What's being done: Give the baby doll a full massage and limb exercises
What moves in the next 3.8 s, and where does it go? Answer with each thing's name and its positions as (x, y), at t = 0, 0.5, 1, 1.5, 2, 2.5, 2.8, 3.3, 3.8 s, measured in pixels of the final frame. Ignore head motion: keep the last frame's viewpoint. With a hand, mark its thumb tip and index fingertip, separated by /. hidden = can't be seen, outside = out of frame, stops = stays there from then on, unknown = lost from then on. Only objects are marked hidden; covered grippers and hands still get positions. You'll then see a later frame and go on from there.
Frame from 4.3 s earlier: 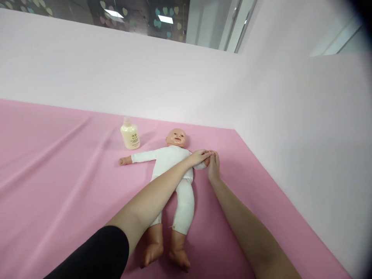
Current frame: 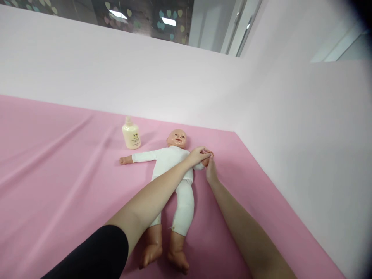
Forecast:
right hand: (203, 149)/(198, 147) (208, 156)/(204, 151) (208, 156)/(205, 152) (209, 156)/(209, 153) (209, 156)/(210, 153) stops

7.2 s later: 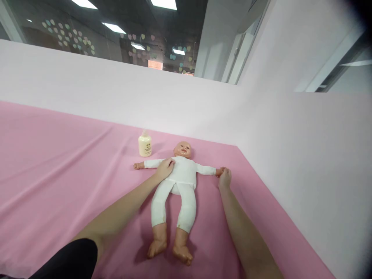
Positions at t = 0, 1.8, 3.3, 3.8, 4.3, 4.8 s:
right hand: (225, 168)/(222, 168) (167, 167)/(161, 162) (169, 169)/(164, 162) stops

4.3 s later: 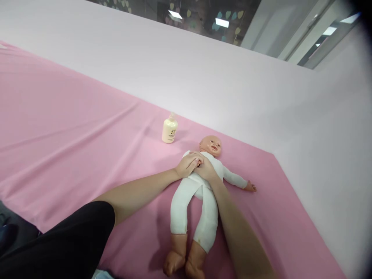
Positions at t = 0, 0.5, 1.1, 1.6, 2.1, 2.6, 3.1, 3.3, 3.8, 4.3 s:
left hand: (198, 159)/(203, 165) (203, 164)/(203, 164) (203, 165)/(202, 164) (202, 163)/(202, 164) (203, 165)/(202, 164) (201, 163)/(201, 164) (202, 163)/(203, 160) (201, 162)/(203, 159) (204, 164)/(200, 163) (198, 158)/(200, 163)

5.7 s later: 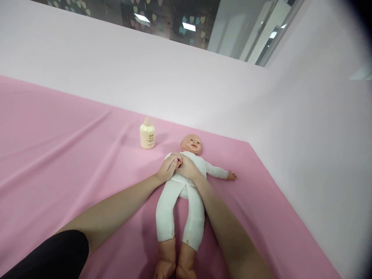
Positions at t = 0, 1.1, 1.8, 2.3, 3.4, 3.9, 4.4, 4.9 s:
left hand: (177, 159)/(181, 164) (181, 162)/(181, 164) (175, 154)/(178, 161) (181, 161)/(180, 162) (181, 162)/(179, 162) (177, 156)/(179, 161) (184, 165)/(179, 162) (182, 164)/(180, 161)

